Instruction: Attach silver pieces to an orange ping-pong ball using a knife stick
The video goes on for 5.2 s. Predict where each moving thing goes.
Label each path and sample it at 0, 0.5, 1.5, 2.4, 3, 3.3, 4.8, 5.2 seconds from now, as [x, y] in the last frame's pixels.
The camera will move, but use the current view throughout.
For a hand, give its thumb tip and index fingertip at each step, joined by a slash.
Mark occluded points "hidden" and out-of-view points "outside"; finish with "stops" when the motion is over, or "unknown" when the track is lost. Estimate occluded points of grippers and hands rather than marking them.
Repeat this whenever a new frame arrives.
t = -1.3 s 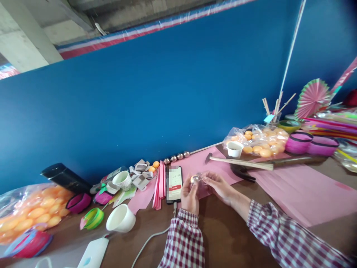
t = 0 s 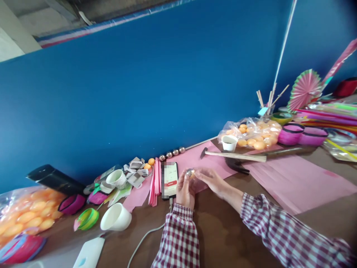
small hammer with light wooden handle: [233, 156] [233, 156] [233, 156] [233, 156] [233, 156] [233, 156] [227, 160] [216, 179]
right hand: [198, 173]/[195, 177] [197, 174]/[193, 176] [197, 176]/[195, 178] [196, 177]/[193, 171] [196, 176]/[193, 171] [196, 175]/[193, 171] [242, 161]/[234, 159] [243, 199]/[231, 182]

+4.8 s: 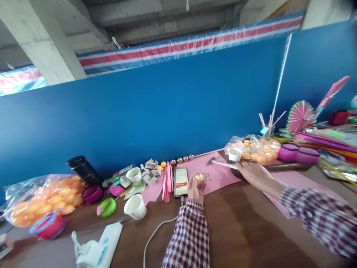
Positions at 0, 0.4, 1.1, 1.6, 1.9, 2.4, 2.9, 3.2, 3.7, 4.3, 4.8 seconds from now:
small hammer with light wooden handle: [233, 167] [225, 179] [226, 184] [224, 188] [224, 187] [231, 177] [234, 165] stops
right hand: [246, 169]/[239, 167] [247, 197]/[237, 183] [247, 202]/[237, 189] [246, 206]/[236, 190] [247, 205]/[237, 191] [250, 191]/[241, 179] [242, 167]/[239, 165] [239, 167]/[237, 165] [211, 175]/[210, 178] [214, 178]/[211, 181] [212, 176]/[209, 178]

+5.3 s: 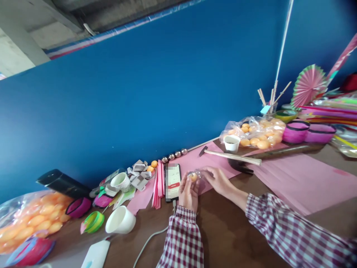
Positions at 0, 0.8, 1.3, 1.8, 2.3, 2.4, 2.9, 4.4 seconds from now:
right hand: [203, 173]/[198, 171] [203, 174]/[201, 174] [204, 174]/[202, 174] [199, 177]/[198, 178] [199, 177]/[198, 178] [199, 177]/[198, 179] stops

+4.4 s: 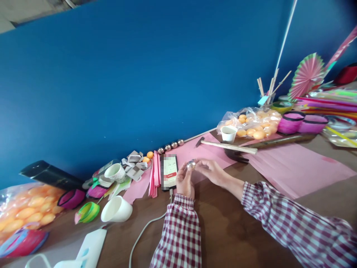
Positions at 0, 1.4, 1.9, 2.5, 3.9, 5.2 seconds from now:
small hammer with light wooden handle: [226, 146] [226, 146] [226, 146] [226, 146] [224, 145] [221, 168]
right hand: [196, 167]/[195, 170] [196, 168]/[193, 162] [195, 167]/[192, 162] [196, 167]/[193, 162] [226, 152]/[220, 147] [248, 186]/[235, 171]

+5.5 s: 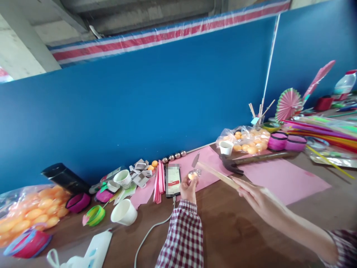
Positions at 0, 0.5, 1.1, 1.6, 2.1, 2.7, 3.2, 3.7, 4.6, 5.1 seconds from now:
orange ping-pong ball with silver studs: [192, 176] [191, 176] [191, 174] [192, 176] [193, 177] [191, 177] [192, 178] [189, 176] [185, 176] [185, 176]
small hammer with light wooden handle: [221, 176] [219, 180] [220, 179] [218, 181] [216, 161] [221, 160] stops
left hand: [196, 177]/[193, 173] [192, 175]/[189, 171] [190, 176]/[187, 171] [189, 175]/[190, 175] [191, 176]/[191, 176] [186, 176]/[190, 174] [187, 177]/[191, 177] [185, 176]/[188, 175] [182, 176]/[184, 172] [182, 176]/[184, 171]
right hand: [240, 190]/[230, 179] [239, 190]/[229, 180] [239, 192]/[229, 180] [237, 192]/[228, 182] [230, 167]/[222, 160] [219, 164]/[211, 158] [204, 171]/[201, 172] [203, 170]/[200, 170] [203, 171]/[202, 176] [199, 171]/[198, 175]

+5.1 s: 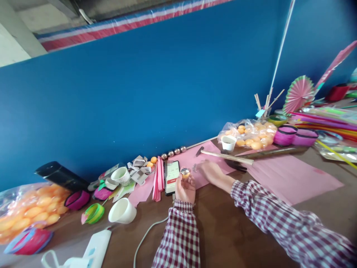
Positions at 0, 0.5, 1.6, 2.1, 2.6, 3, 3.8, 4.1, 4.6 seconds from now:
orange ping-pong ball with silver studs: [185, 173] [187, 174] [190, 172] stops
left hand: [182, 174]/[184, 169] [183, 174]/[185, 169] [189, 174]/[186, 168] [189, 173]/[187, 168] [190, 173]/[187, 168] [192, 173]/[188, 167] stops

